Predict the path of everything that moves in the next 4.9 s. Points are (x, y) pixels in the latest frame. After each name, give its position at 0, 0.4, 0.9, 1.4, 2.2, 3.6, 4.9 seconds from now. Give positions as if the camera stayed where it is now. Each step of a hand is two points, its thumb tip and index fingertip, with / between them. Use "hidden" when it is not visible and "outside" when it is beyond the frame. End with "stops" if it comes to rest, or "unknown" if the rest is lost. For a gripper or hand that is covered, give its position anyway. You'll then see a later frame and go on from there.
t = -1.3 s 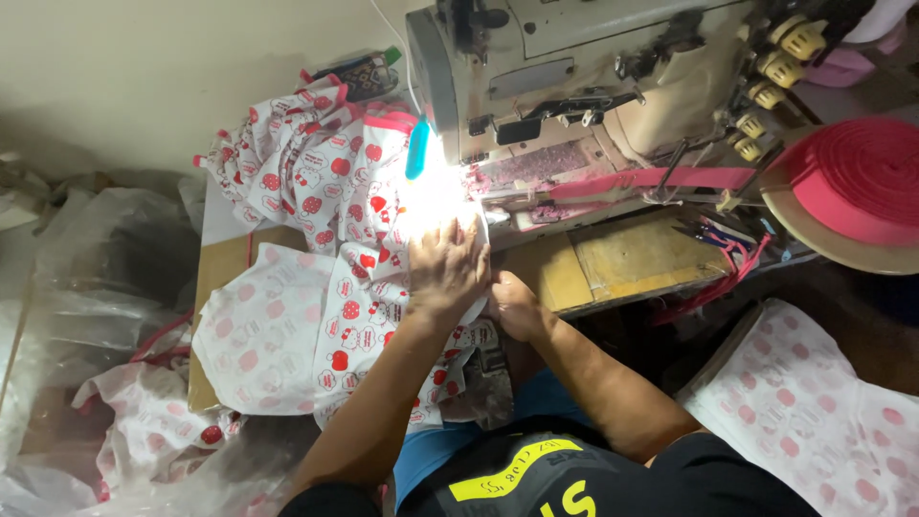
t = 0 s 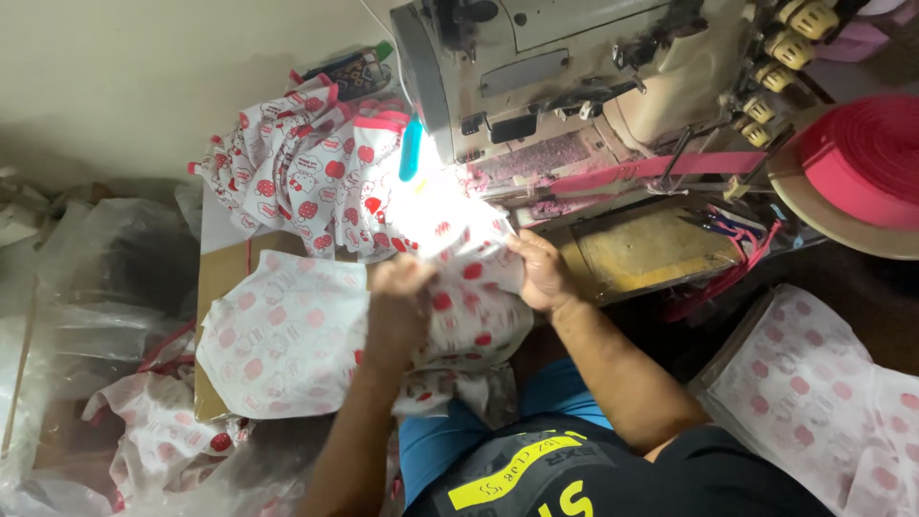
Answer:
white fabric piece with bright red apple print: (452, 280) (420, 269) (421, 258) (395, 256) (436, 248) (398, 225) (394, 219)
white fabric panel with faded pink print: (283, 336) (283, 336) (283, 336) (283, 336) (283, 336) (283, 336) (310, 327)
left hand: (429, 287)/(433, 283) (467, 256)/(462, 229) (455, 204)/(412, 171) (474, 250)/(477, 216) (438, 329)/(439, 312) (467, 250)/(468, 224) (243, 326)/(238, 325)
right hand: (500, 238)/(504, 244) (461, 253)/(462, 261) (467, 237)/(445, 249) (476, 271)/(466, 265) (488, 271)/(489, 260) (471, 249)/(474, 250) (372, 342)/(371, 316)

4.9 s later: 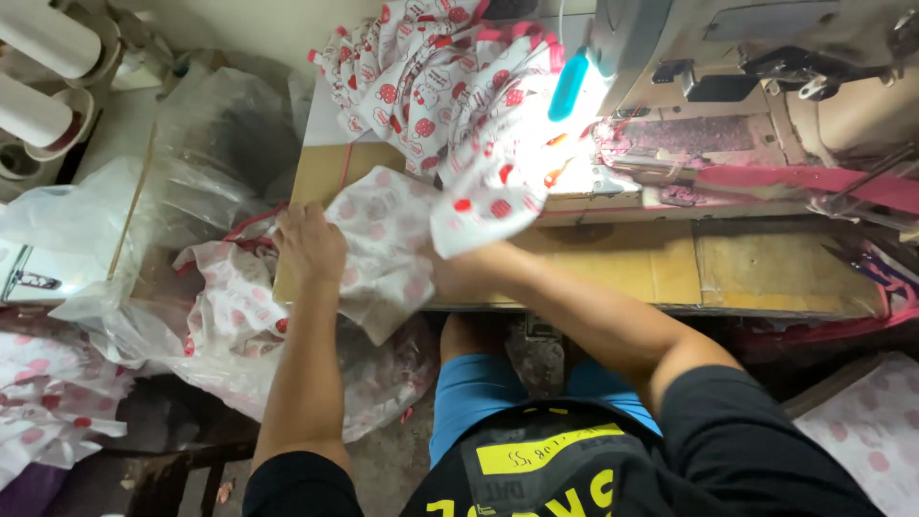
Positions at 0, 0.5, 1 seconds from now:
white fabric piece with bright red apple print: (503, 158) (490, 104) (477, 122)
white fabric panel with faded pink print: (382, 244) (347, 253) (351, 256)
left hand: (323, 224)/(318, 221) (410, 215)/(407, 201) (398, 225)/(397, 220)
right hand: (441, 276)/(446, 251) (450, 180)/(461, 181) (404, 207)/(407, 183)

